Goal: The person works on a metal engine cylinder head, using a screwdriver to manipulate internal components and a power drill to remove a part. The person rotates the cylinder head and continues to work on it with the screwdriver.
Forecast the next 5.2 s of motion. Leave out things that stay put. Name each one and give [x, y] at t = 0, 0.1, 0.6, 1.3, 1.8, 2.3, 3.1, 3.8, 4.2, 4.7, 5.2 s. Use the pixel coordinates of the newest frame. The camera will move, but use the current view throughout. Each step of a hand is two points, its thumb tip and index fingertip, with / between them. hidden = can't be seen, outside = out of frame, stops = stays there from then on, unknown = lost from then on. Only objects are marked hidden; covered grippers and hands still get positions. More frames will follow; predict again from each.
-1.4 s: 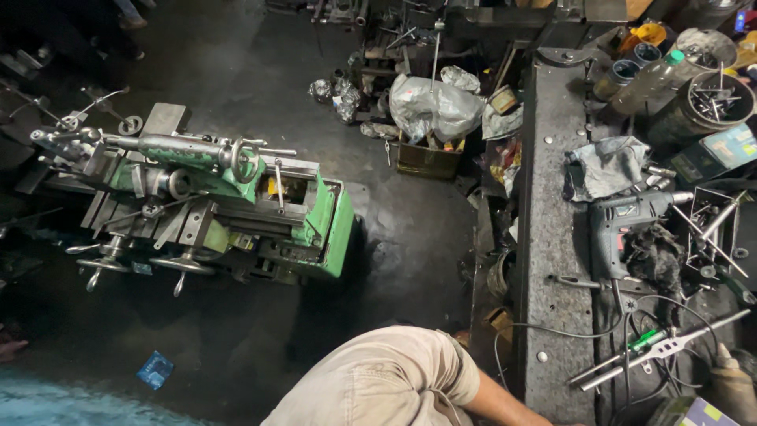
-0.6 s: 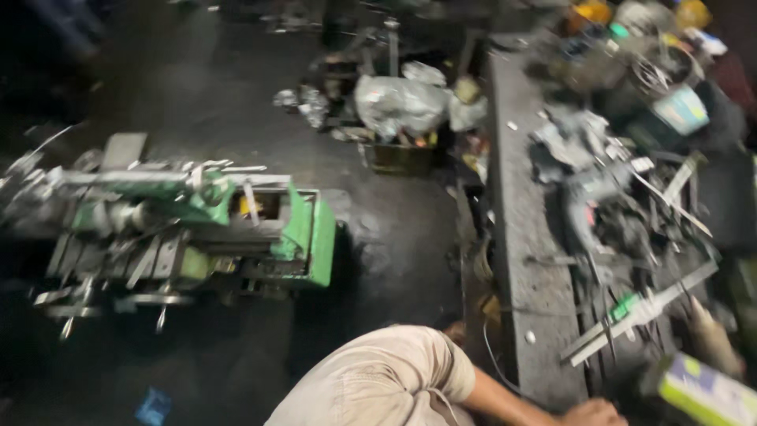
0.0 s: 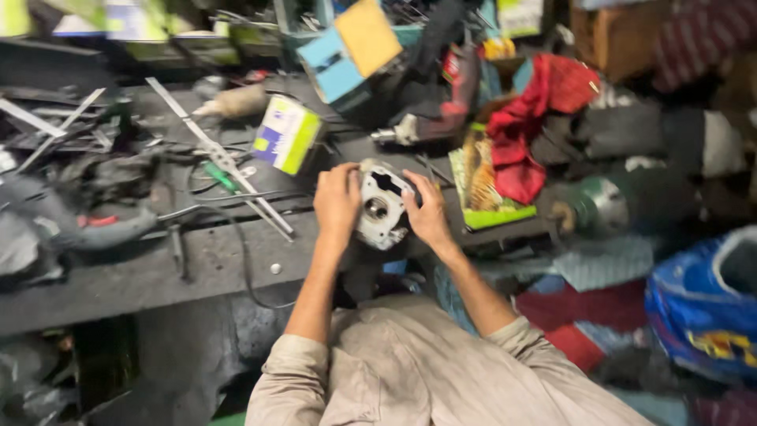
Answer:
metal engine cylinder head: [381, 206] [381, 200] [374, 203] [370, 202] [369, 198] [369, 200] [369, 198] [366, 201] [367, 201] stops
yellow-handled scraper blade: hidden [433, 175] [429, 175] [387, 209] [379, 204] [374, 204] [385, 208] [386, 204] [384, 205] [388, 221] [415, 211]
left hand: [355, 170]/[355, 163] [352, 170]/[353, 164] [345, 170]/[347, 164] [342, 170]/[345, 164] [343, 170]/[345, 164] [342, 169]/[344, 163] [341, 171]/[344, 164] [338, 174]/[341, 167] [338, 174]/[341, 168] [339, 175]/[342, 169] [337, 197]/[329, 189]
right hand: [411, 187]/[411, 173] [440, 183]/[440, 176] [424, 179]/[430, 168] [392, 213]/[390, 204] [387, 211]/[384, 207] [389, 215]/[378, 207] [394, 217]/[386, 208] [392, 216]/[386, 208] [390, 220]/[382, 211] [384, 220]/[383, 212] [410, 216]/[412, 207]

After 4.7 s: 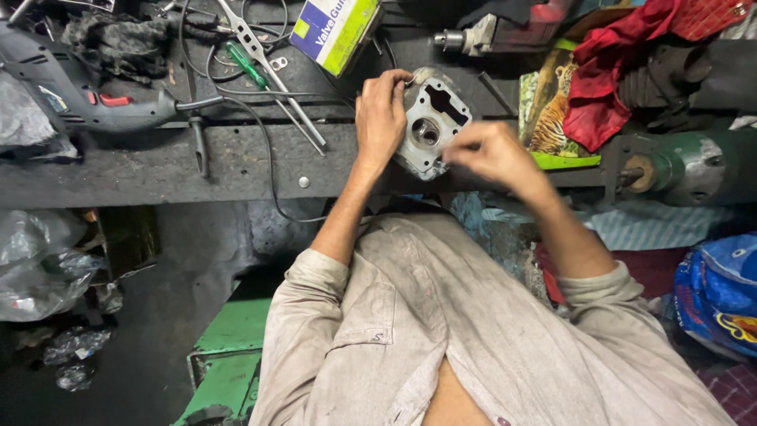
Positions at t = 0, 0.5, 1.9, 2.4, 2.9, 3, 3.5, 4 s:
metal engine cylinder head: [432, 124] [434, 126] hidden hidden [412, 164] [408, 171] [377, 169] [386, 163]
yellow-handled scraper blade: [450, 150] [481, 142] hidden hidden hidden [444, 175] [409, 167] [402, 180]
left hand: [401, 85]/[406, 77] [395, 113]/[387, 102] unknown
right hand: [446, 149]/[446, 139] [474, 147]/[478, 137] unknown

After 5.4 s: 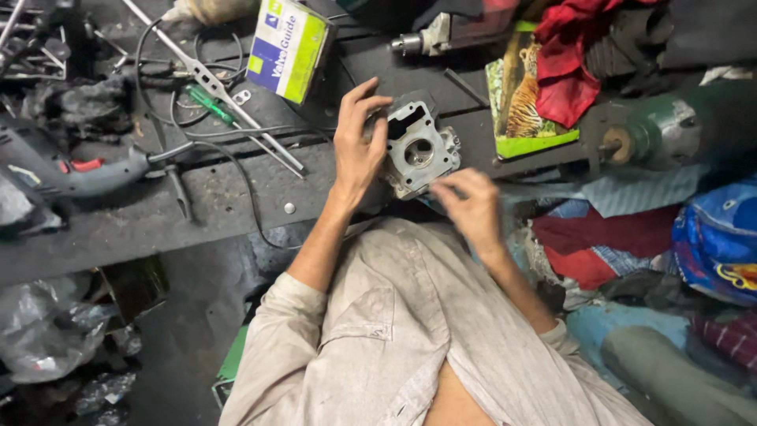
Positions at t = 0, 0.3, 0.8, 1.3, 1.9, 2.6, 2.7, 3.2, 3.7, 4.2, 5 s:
metal engine cylinder head: [418, 147] [432, 135] [374, 54] outside outside [397, 70] [416, 85] [355, 149] [265, 216] [265, 216] [381, 134]
yellow-handled scraper blade: [440, 189] [464, 170] [475, 169] [498, 165] [426, 168] [477, 191] [475, 193] [490, 189] [422, 195] [601, 116] [368, 16]
green-handled screwdriver: [211, 105] [211, 105] [211, 105] [211, 105] [211, 105] [211, 105] [211, 105] [211, 105] [211, 105] [211, 105] [182, 89]
left hand: [382, 120]/[388, 100] [419, 116]/[429, 98] [396, 121]/[412, 93] [393, 112]/[404, 88] [389, 106]/[402, 84] [372, 131]/[386, 121] [376, 128]/[387, 117] [370, 188]/[369, 172] [395, 209]/[395, 183] [208, 128]/[197, 114] [207, 92]/[159, 84]
right hand: [440, 182]/[446, 175] [465, 176]/[466, 172] [468, 164]/[467, 147] [478, 162]/[483, 149] [408, 139]/[414, 140] [443, 169]/[449, 167] [441, 177]/[450, 172] [459, 186]/[459, 183] [403, 217]/[404, 204] [520, 84]/[538, 67] [420, 105]/[419, 93]

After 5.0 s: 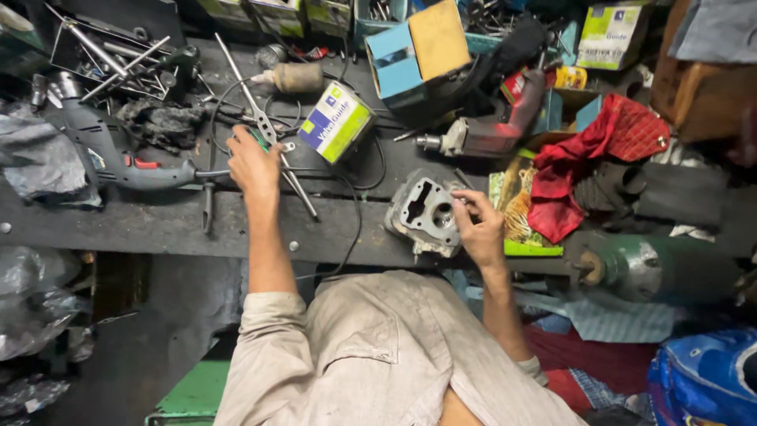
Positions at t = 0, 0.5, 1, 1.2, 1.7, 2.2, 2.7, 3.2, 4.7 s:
metal engine cylinder head: [428, 215] [462, 226] [460, 219] [451, 216] [434, 212] [438, 212] [437, 209] stops
green-handled screwdriver: [258, 138] [377, 188] [582, 273] [564, 282] [481, 239] [470, 263] [483, 246] [453, 250] [381, 243]
left hand: [277, 145]/[243, 131] [406, 250]/[429, 223] [462, 202]/[465, 179] [448, 184]/[443, 180] [413, 188]/[417, 179] [415, 188]/[418, 181] [413, 186]/[416, 178] [416, 185]/[413, 174] [416, 180]/[415, 174]
right hand: [454, 200]/[455, 190] [451, 243]/[484, 208] [600, 274]/[564, 256] [594, 288]/[541, 280] [509, 239]/[484, 249] [484, 259]/[465, 267] [499, 239]/[483, 258] [449, 267]/[449, 283] [360, 225]/[379, 242]

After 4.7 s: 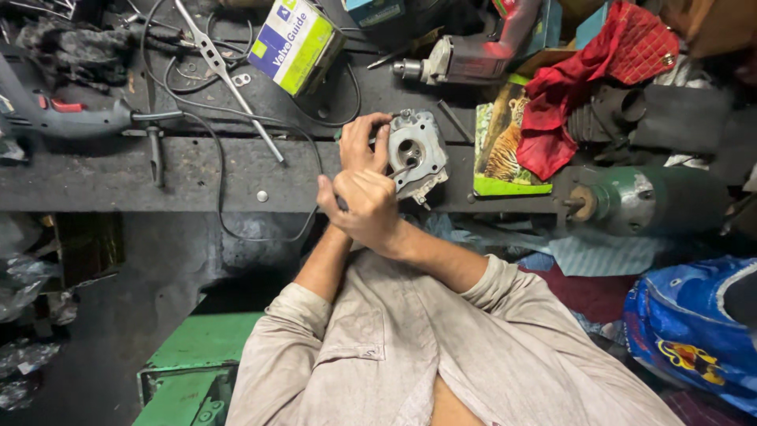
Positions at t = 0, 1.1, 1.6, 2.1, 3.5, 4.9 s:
metal engine cylinder head: [408, 154] [398, 154] [406, 158] [409, 152] [429, 141] [421, 146]
green-handled screwdriver: [349, 199] [457, 171] [462, 206] [481, 214] [496, 204] [493, 193]
left hand: [387, 125]/[385, 117] [387, 125]/[381, 119] [407, 123]/[401, 113] [410, 116]/[402, 111] [424, 101]/[416, 100] [410, 105]/[404, 77]
right hand: [323, 180]/[346, 198] [462, 177]/[473, 183] [474, 224]/[482, 230] [516, 235]/[507, 242] [544, 214]/[512, 227] [532, 195]/[507, 214]

